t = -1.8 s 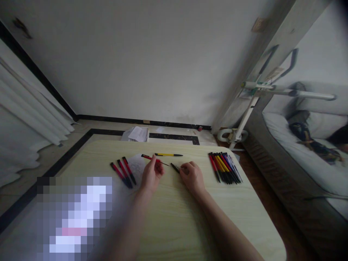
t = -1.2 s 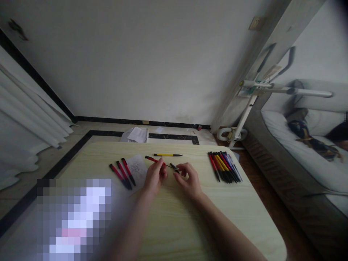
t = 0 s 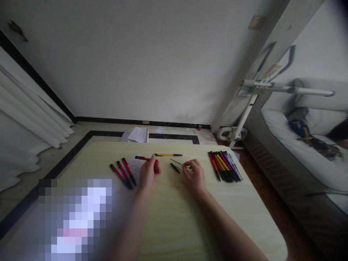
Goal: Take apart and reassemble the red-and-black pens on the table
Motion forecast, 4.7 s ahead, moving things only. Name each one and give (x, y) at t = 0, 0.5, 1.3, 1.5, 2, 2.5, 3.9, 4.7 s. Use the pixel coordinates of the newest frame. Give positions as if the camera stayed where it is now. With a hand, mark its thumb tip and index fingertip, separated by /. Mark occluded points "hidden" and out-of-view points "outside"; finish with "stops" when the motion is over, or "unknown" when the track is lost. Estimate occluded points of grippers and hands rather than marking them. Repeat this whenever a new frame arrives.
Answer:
red pen barrel with black clicker: (145, 159) (146, 159) (162, 161) (163, 161) (162, 161) (163, 162) (152, 160) (149, 160)
left hand: (156, 158)/(157, 162) (157, 159)/(160, 164) (175, 167)/(174, 174) (175, 167)/(174, 175) (174, 167)/(173, 174) (174, 168)/(174, 175) (162, 162)/(165, 170) (160, 161)/(163, 167)
right hand: (185, 166)/(184, 166) (184, 168)/(184, 168) (176, 174)/(174, 173) (176, 174)/(174, 173) (176, 174)/(174, 172) (176, 174)/(174, 171) (191, 197)/(189, 192) (177, 176)/(176, 175)

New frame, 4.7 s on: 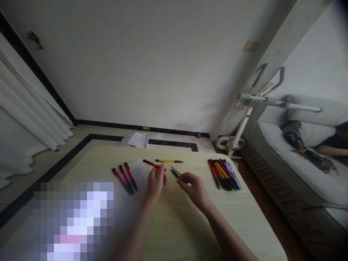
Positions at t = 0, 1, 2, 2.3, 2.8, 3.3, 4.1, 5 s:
red pen barrel with black clicker: (153, 165) (169, 170) (171, 171) (172, 171) (164, 168) (161, 167) (161, 167) (157, 165)
left hand: (164, 166)/(166, 172) (177, 171)/(178, 178) (180, 172)/(180, 180) (180, 173)/(181, 181) (164, 165)/(167, 170) stops
right hand: (179, 182)/(179, 181) (185, 178)/(182, 177) (184, 180)/(182, 179) (184, 180)/(183, 180) (192, 172)/(191, 174) (185, 178)/(185, 176) (190, 177)/(188, 177) (190, 179)/(187, 178)

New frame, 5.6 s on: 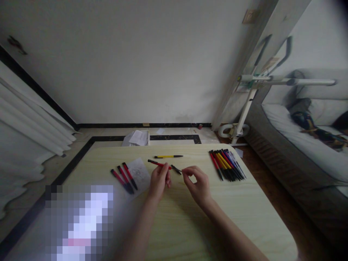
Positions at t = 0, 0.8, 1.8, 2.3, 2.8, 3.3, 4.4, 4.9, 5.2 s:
red pen barrel with black clicker: (159, 165) (160, 165) (160, 165) (160, 165) (154, 164) (152, 164) stops
thin ink refill: (176, 169) (176, 168) (175, 169) (175, 169) (170, 166) (165, 164) (165, 164) (166, 164) (169, 165)
left hand: (167, 165)/(169, 171) (170, 166)/(171, 173) (171, 166)/(173, 172) (172, 167)/(171, 172) (163, 164)/(165, 167) (156, 162)/(160, 164) (157, 162)/(160, 166) (158, 162)/(161, 166) (160, 162)/(163, 168)
right hand: (186, 175)/(183, 173) (185, 173)/(182, 172) (185, 175)/(181, 174) (185, 174)/(181, 174) (187, 172)/(187, 165) (190, 172)/(183, 169) (184, 172)/(182, 171) (185, 170)/(183, 170) (188, 167)/(187, 168)

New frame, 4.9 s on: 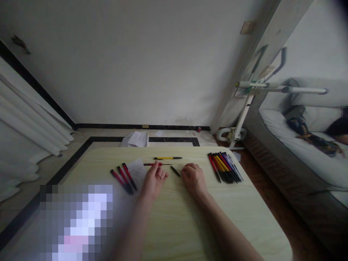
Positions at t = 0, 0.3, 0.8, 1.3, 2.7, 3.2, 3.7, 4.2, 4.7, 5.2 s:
thin ink refill: (166, 165) (170, 166) (170, 166) (171, 167) (171, 167) (171, 168) (172, 168) (175, 170) (168, 164) (169, 165)
left hand: (158, 162)/(162, 167) (161, 163)/(163, 169) (163, 164)/(165, 169) (165, 165)/(166, 169) (165, 165)/(167, 169) (166, 165)/(167, 170) (166, 165)/(168, 169) (169, 166)/(171, 171) (160, 163)/(164, 168) (161, 163)/(163, 169)

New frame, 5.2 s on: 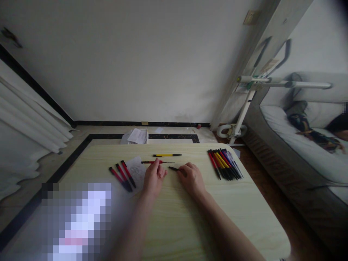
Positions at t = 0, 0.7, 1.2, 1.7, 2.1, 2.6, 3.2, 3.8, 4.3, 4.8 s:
black pen grip tip: (174, 168) (181, 163) (181, 164) (181, 163) (181, 164) (179, 165) stops
left hand: (159, 160)/(161, 166) (158, 161)/(160, 167) (158, 161)/(160, 167) (159, 161)/(161, 166) (160, 161)/(161, 166) (162, 161)/(164, 166) (165, 162)/(166, 168) (166, 163)/(169, 171) stops
right hand: (180, 172)/(179, 171) (189, 164)/(187, 163) (188, 165)/(187, 163) (188, 165)/(187, 163) (188, 165)/(187, 164) (186, 166)/(186, 164) (183, 169)/(183, 166) stops

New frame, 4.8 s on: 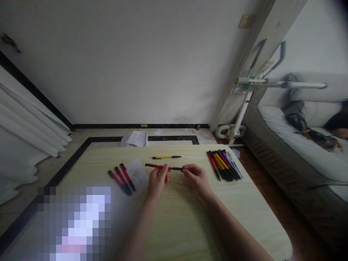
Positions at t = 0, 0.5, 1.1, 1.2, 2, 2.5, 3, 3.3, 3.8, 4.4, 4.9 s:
right hand: (184, 171)/(183, 169) (184, 171)/(183, 169) (183, 170)/(182, 170) (184, 170)/(182, 172) (181, 174)/(181, 168) (182, 173)/(181, 173) (181, 173)/(180, 173) (182, 173)/(181, 172) (183, 172)/(181, 180) (181, 176)/(179, 176) (182, 174)/(181, 184)

